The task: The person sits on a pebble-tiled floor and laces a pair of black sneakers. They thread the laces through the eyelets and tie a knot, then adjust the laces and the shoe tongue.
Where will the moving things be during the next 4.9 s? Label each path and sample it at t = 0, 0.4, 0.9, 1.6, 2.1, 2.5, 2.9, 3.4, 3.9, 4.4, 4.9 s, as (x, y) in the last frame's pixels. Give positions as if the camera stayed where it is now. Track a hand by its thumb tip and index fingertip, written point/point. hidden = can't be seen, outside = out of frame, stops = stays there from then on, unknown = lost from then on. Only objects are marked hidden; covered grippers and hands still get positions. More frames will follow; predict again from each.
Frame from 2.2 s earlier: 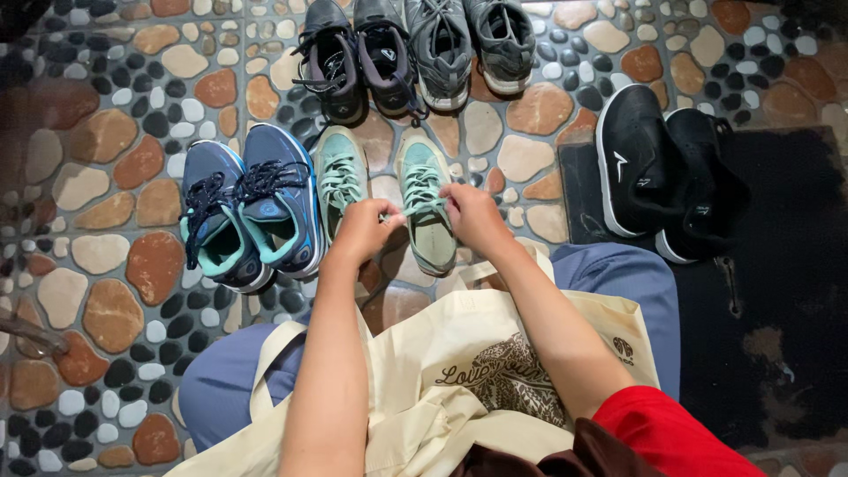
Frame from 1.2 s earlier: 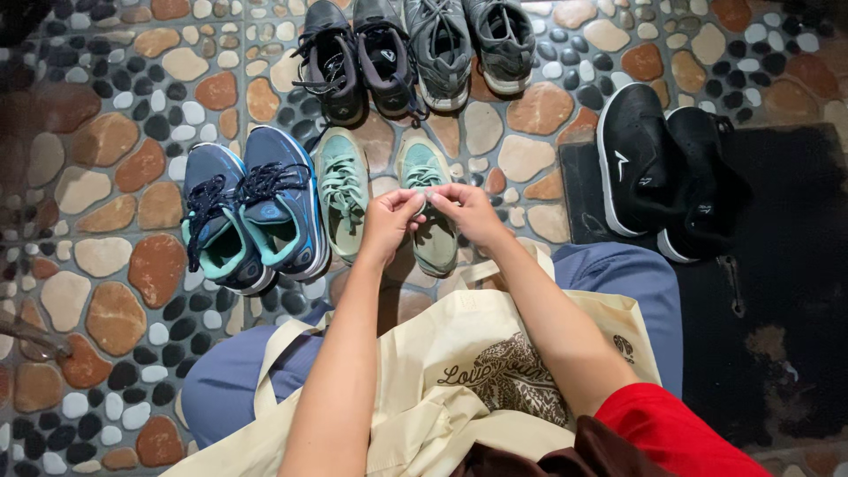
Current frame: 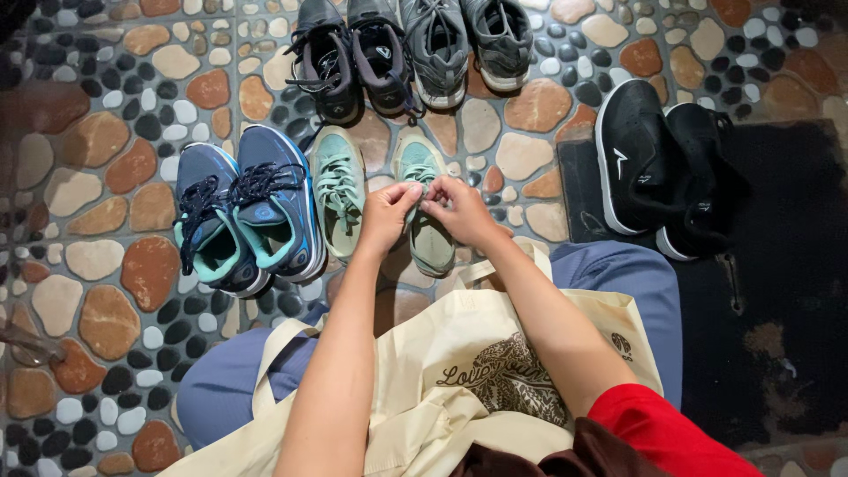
left hand: (418, 190)/(422, 186) (421, 200)/(424, 195) (422, 215)/(415, 203) (420, 207)/(419, 197) (420, 210)/(415, 203) (420, 210)/(416, 200) (420, 209)/(415, 195) (420, 212)/(414, 203) (416, 211)/(416, 200) stops

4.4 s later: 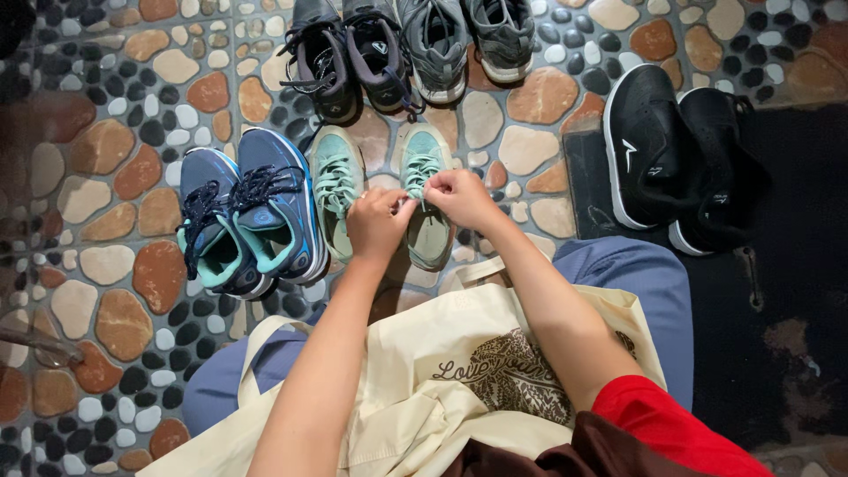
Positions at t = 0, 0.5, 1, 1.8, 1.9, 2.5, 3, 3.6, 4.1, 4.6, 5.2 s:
mint green sneaker: (427, 196) (425, 198) (425, 197) (421, 197) (421, 196) (424, 197) (428, 196) (409, 202) (434, 185) stops
left hand: (415, 203)/(406, 198) (412, 201)/(412, 195) (411, 198)/(406, 198) (407, 202)/(402, 196) (406, 201)/(402, 195) (408, 205)/(405, 192) (415, 211)/(394, 210) (399, 242)/(386, 243) (419, 272)/(408, 269) (465, 322)/(445, 299) (491, 319)/(468, 304)
right hand: (427, 193)/(427, 194) (428, 202)/(431, 199) (425, 202)/(432, 198) (428, 196)/(430, 191) (427, 197)/(429, 191) (428, 196)/(428, 192) (439, 203)/(462, 173) (426, 234)/(440, 213) (523, 252)/(529, 217) (512, 287)/(525, 256) (506, 242)/(511, 230)

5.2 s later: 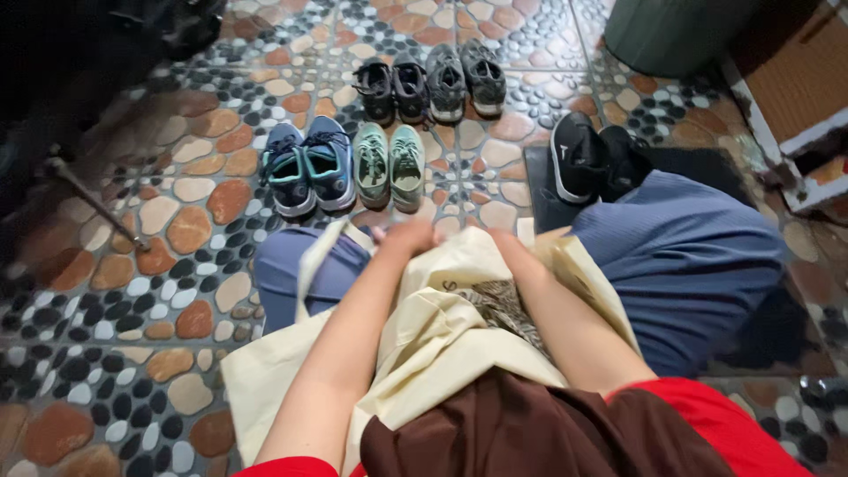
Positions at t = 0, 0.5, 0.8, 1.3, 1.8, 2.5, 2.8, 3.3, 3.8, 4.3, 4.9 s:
black sneaker with white sole: (576, 158) (576, 158) (576, 158) (576, 158) (588, 150) (470, 143) (449, 148) (435, 146) (438, 141) (460, 124) (460, 124)
black sneaker with white sole: (623, 159) (623, 159) (623, 159) (633, 162) (638, 156) (512, 128) (487, 135) (475, 130) (475, 117) (503, 123) (503, 123)
black shoelace: hidden hidden hidden hidden hidden (632, 101) (632, 101) (632, 101) (632, 101) (632, 101) (632, 125)
black shoelace: hidden hidden hidden hidden hidden (637, 114) (637, 114) (637, 114) (637, 114) (637, 114) (625, 147)
left hand: (443, 237)/(429, 234) (456, 272)/(447, 270) (528, 186)/(529, 170) (595, 204)/(600, 171) (596, 206)/(600, 184) (487, 198)/(483, 178) (458, 205)/(453, 185) (439, 206)/(432, 187) (444, 207)/(439, 189) (500, 177)/(496, 151) (546, 190)/(553, 163)
right hand: (466, 211)/(472, 209) (483, 252)/(485, 250) (545, 210)/(560, 205) (623, 197)/(644, 187) (620, 201)/(633, 198) (503, 179)/(510, 173) (472, 191)/(480, 185) (452, 191)/(461, 183) (457, 190)/(469, 181) (598, 163)/(621, 157) (615, 186)/(616, 189)

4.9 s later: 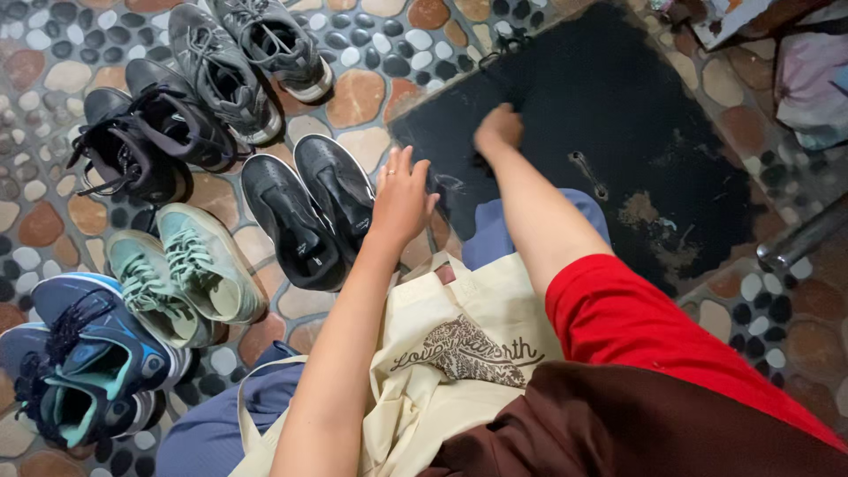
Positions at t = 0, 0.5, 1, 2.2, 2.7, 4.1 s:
black shoelace: (501, 93) (388, 131) (406, 156) (144, 366) (97, 291) (178, 270)
black shoelace: (501, 101) (407, 127) (429, 153) (438, 183) stops
left hand: (435, 200)/(426, 163) (389, 202)/(369, 167) (385, 216)/(366, 180) (320, 128)/(344, 139) (291, 228)/(310, 235) (24, 396)/(34, 376)
right hand: (502, 113)/(503, 112) (383, 165)/(382, 163) (428, 113)/(427, 106) (329, 117)/(332, 110) (391, 165)/(400, 177) (479, 135)/(489, 143)

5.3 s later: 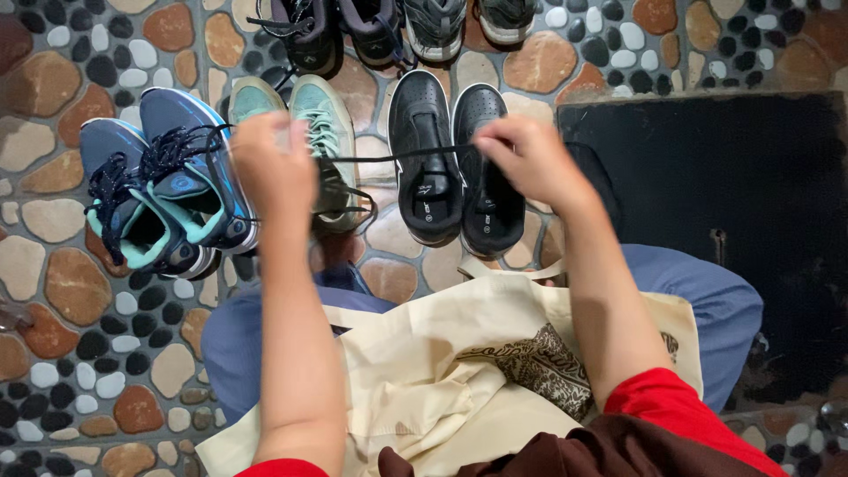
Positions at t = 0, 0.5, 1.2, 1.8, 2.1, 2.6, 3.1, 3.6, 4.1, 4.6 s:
black shoelace: (364, 160) (303, 180) (297, 173) (300, 178) (294, 179) (297, 180) (311, 180) (304, 180) stops
left hand: (298, 120)/(284, 120) (420, 132)/(411, 136) (426, 133)/(421, 134) (425, 138)/(420, 140) (420, 144)/(414, 146) (421, 140)/(418, 142) (425, 136)/(422, 141) (428, 142)/(426, 142) (430, 138)/(427, 138) (433, 146)/(422, 145)
right hand: (480, 142)/(479, 138) (435, 143)/(451, 112) (452, 150)/(452, 133) (433, 173)/(437, 151) (424, 169)/(436, 152) (448, 148)/(441, 130) (449, 151)/(445, 134) (440, 152)/(442, 132) (440, 138)/(444, 132) (451, 118)/(453, 119)

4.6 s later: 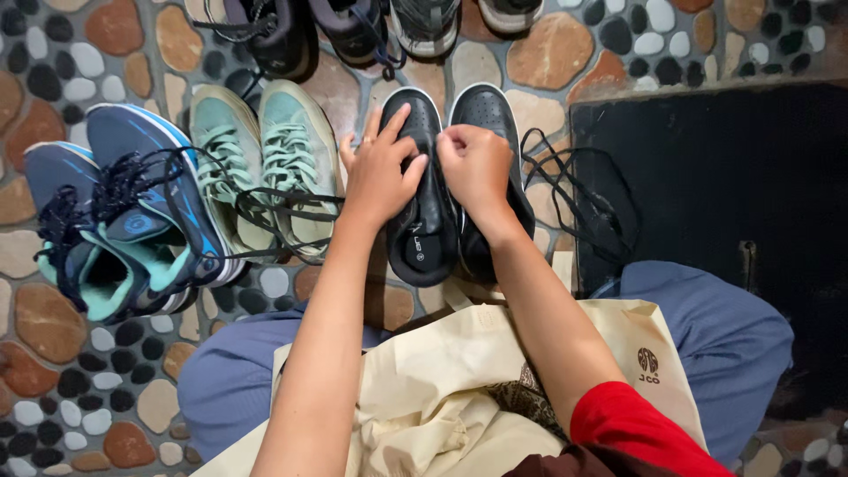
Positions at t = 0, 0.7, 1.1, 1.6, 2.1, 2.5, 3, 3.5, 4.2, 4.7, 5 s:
black sneaker with white sole: (417, 187) (419, 189) (421, 188) (418, 188) (424, 201) (421, 208) (422, 218) (419, 204) stops
black shoelace: (276, 209) (460, 133) (447, 141) (465, 123) (416, 155) (407, 173) (417, 217) (411, 172) (381, 177) (375, 180) (372, 182)
left hand: (423, 162)/(411, 161) (416, 157)/(409, 163) (418, 160)/(413, 161) (414, 157)/(411, 161) (398, 154)/(399, 166) (365, 177)/(375, 192) (397, 225)/(399, 235) (404, 217)/(402, 220) (302, 193)/(308, 212) (300, 186)/(308, 202) (299, 184)/(310, 200)
right hand: (442, 131)/(445, 131) (648, 45)/(638, 53) (450, 140)/(457, 127) (548, 70)/(549, 73) (427, 151)/(426, 151) (447, 178)/(467, 150) (446, 223)/(460, 207) (454, 151)/(460, 141) (472, 152)/(478, 149) (393, 226)/(395, 227) (390, 229)/(382, 224)

